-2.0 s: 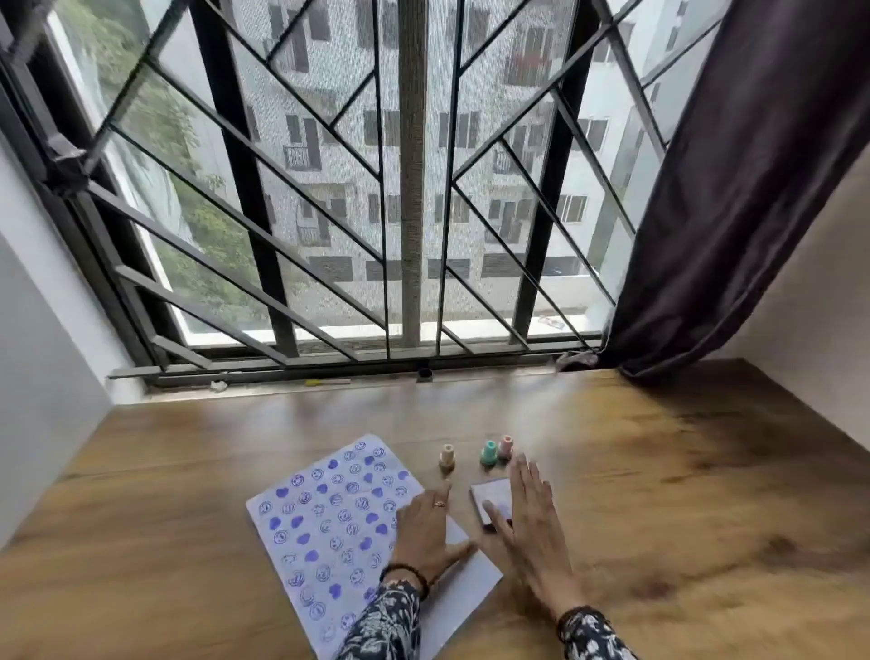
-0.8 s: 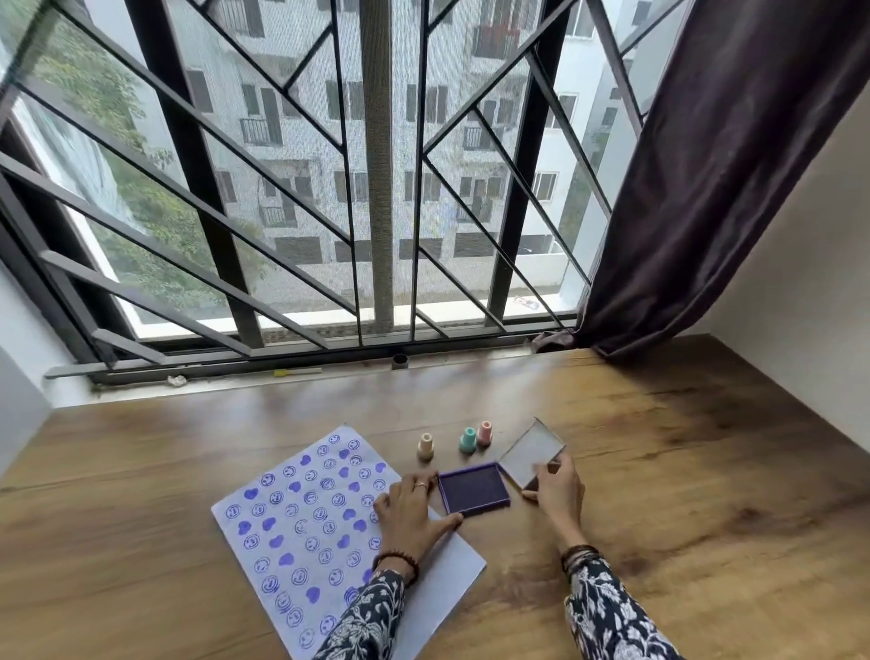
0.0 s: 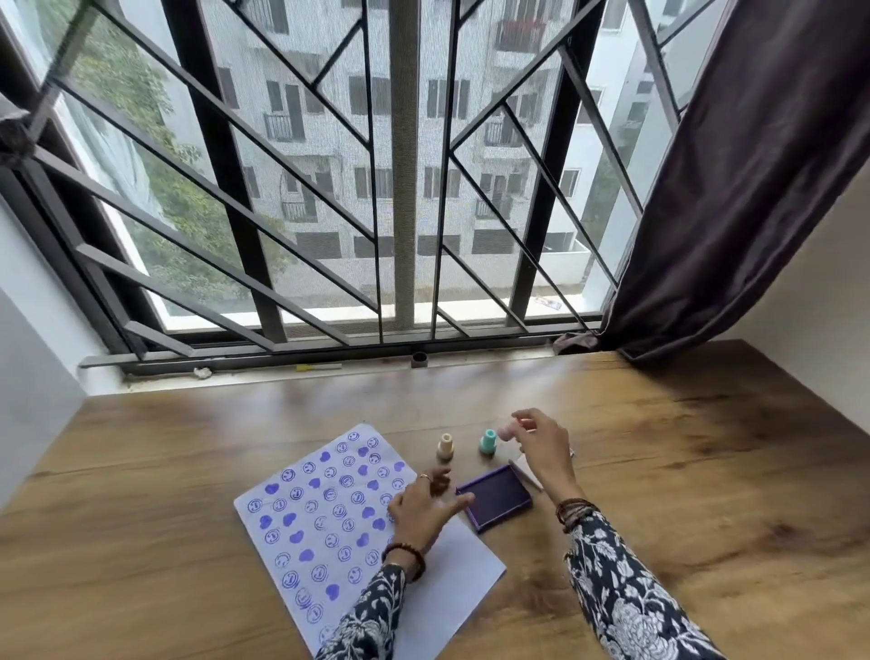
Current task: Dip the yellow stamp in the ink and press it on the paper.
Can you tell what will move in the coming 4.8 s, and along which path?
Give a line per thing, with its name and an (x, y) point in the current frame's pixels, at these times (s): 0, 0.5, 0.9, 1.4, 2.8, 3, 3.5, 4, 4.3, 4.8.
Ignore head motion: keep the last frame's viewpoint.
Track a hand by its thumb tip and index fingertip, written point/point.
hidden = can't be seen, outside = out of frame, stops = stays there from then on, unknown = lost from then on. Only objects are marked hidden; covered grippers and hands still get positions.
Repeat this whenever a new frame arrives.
pink stamp: (507, 431) (492, 476) (481, 483) (505, 485) (484, 504) (433, 553) (402, 565) (401, 560) (400, 563) (423, 542)
pink stamp cap with yellow sticker: hidden (478, 474) (467, 483) (458, 490) (367, 509) (351, 540) (350, 546) (351, 548) (351, 549) (385, 548)
left hand: (472, 490)/(450, 473) (487, 486)/(478, 467) (483, 485)/(474, 480) (466, 490)/(463, 489) (375, 512)/(371, 507) (367, 546)/(357, 539) (364, 546)/(353, 543) (363, 547)/(351, 544) (365, 548)/(355, 548) (384, 546)/(387, 545)
right hand: (511, 428)/(513, 420) (494, 475)/(484, 465) (478, 475)/(461, 478) (504, 479)/(505, 481) (483, 506)/(485, 511) (426, 551)/(426, 547) (400, 556)/(401, 557) (405, 541)/(403, 546) (404, 544)/(399, 545) (428, 547)/(425, 529)

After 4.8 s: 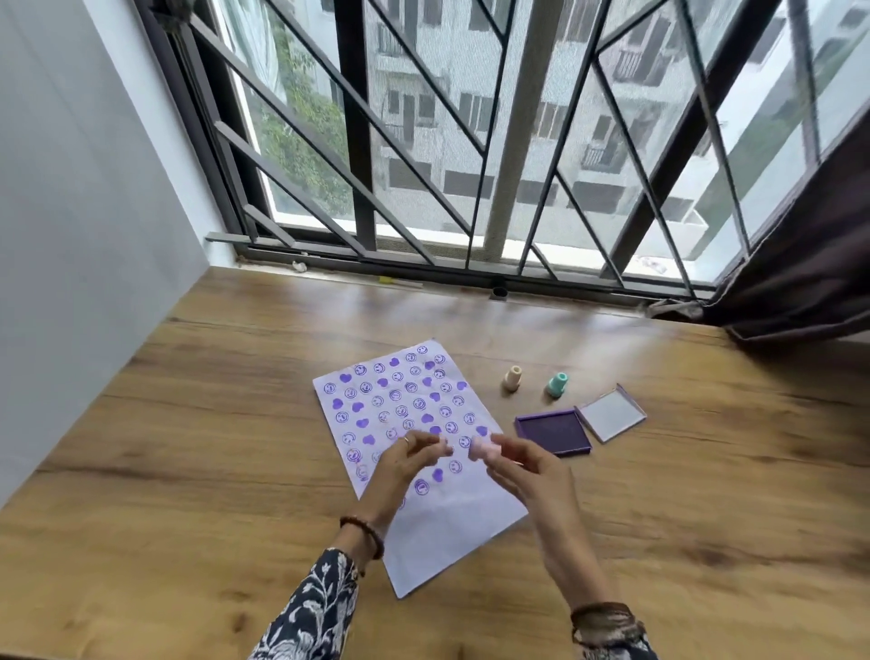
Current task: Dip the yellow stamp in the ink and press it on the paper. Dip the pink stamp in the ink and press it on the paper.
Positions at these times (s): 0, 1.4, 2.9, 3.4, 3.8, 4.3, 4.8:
pink stamp: (483, 449) (529, 412) (531, 364) stops
white stamp: (513, 378) (513, 378) (530, 416) (556, 437) (548, 435) (523, 426) (475, 459)
pink stamp cap with yellow sticker: (444, 446) (516, 409) hidden hidden hidden hidden hidden
white stamp cap: hidden hidden (524, 413) (520, 439) (521, 444) (430, 415) (416, 431)
left hand: (443, 445)/(447, 444) (514, 423)/(521, 409) (536, 429)/(532, 409) (525, 455)/(522, 435) (524, 459)/(523, 442) (440, 424)/(434, 414) (427, 443)/(420, 430)
right hand: (486, 455)/(485, 439) (530, 407)/(530, 401) (541, 405)/(534, 408) (555, 428)/(556, 435) (553, 423)/(548, 423) (522, 430)/(524, 432) (476, 448)/(472, 446)

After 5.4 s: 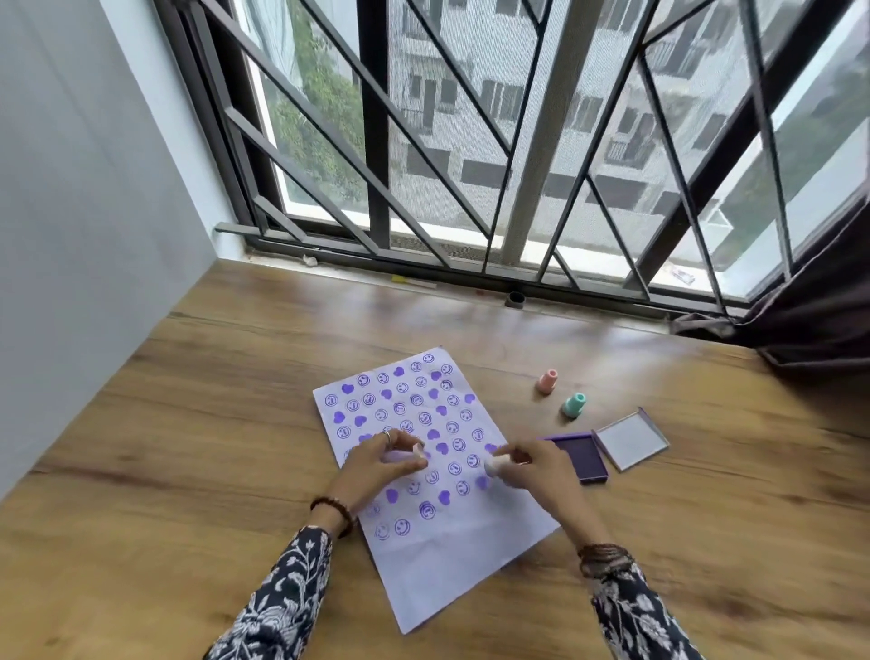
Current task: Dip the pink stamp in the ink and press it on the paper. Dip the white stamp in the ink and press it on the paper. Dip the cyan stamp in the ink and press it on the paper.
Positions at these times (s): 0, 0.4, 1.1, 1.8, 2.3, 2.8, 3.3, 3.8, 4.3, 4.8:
white stamp: (499, 465) (503, 471) (530, 457) (533, 404) stops
cyan stamp: (574, 404) (574, 404) (574, 404) (574, 404) (574, 407) (577, 429) (578, 438) (584, 462) (571, 465) (569, 458)
white stamp cap: (419, 450) (484, 469) (522, 454) hidden hidden hidden hidden hidden hidden hidden
cyan stamp cap with yellow sticker: hidden hidden hidden hidden (570, 402) (570, 424) (565, 435) (534, 454) (541, 447) (540, 445)
left hand: (428, 459)/(424, 446) (487, 486)/(490, 468) (520, 473)/(519, 453) (517, 419)/(519, 400) (551, 420)/(549, 395) (571, 440)/(574, 408) (568, 453)/(572, 418) (537, 458)/(540, 452) (542, 451)/(545, 446) (544, 453)/(547, 447)
right hand: (491, 468)/(492, 466) (508, 481)/(511, 460) (539, 456)/(539, 448) (541, 388)/(541, 373) (585, 401)/(582, 386) (593, 429)/(578, 410) (595, 433)/(570, 437) (583, 461)/(589, 462) (580, 454)/(571, 457) (581, 458)/(570, 451)

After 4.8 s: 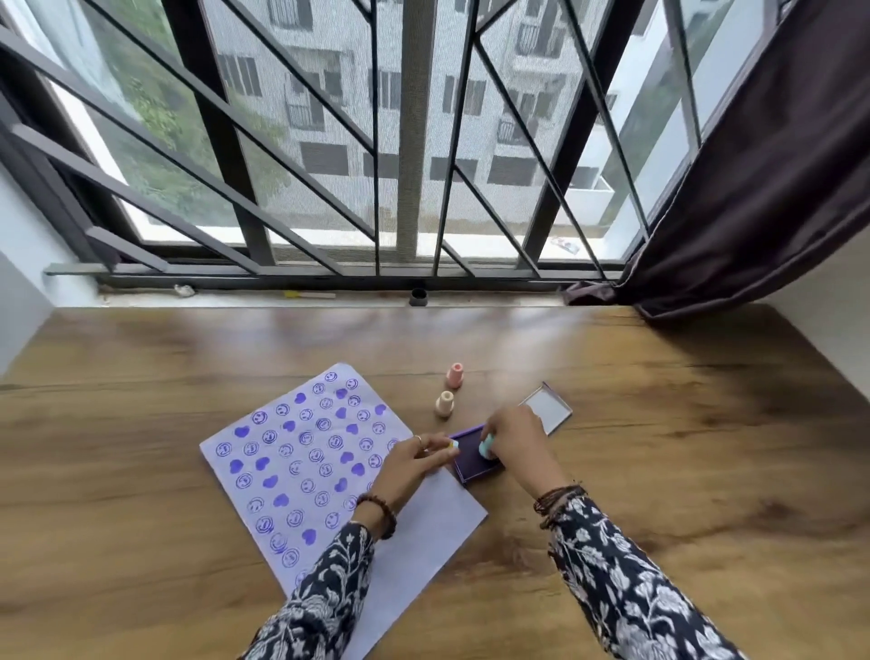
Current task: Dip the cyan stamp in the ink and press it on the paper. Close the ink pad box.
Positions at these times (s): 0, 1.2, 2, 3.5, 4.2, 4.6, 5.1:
purple ink pad box with white lid: (477, 455) (477, 455) (477, 455) (477, 455) (477, 455) (484, 447) (494, 447)
cyan stamp: (487, 446) (422, 475) (420, 475) (459, 433) (476, 389) stops
cyan stamp cap with yellow sticker: (453, 445) (360, 476) (362, 474) (447, 432) hidden hidden hidden
left hand: (457, 451)/(459, 445) (369, 474)/(363, 465) (369, 474)/(365, 465) (454, 446)/(451, 428) (475, 483)/(442, 415) (466, 479)/(444, 427) (469, 479)/(445, 430)
right hand: (495, 446)/(485, 441) (420, 474)/(418, 465) (420, 476)/(423, 477) (464, 425)/(462, 428) (482, 392)/(483, 372) (536, 418)/(572, 396) (541, 419)/(540, 397)

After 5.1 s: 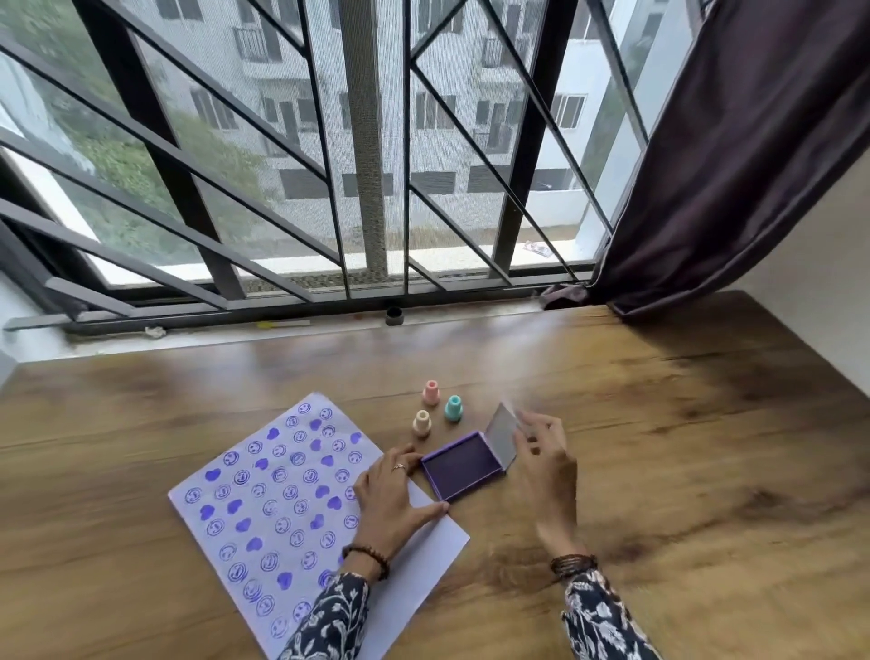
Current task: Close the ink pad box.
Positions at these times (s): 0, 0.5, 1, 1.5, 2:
right hand: (516, 430)/(513, 408) (443, 492)/(445, 485) (431, 477)/(461, 455) (440, 484)/(460, 449) (441, 483)/(460, 452)

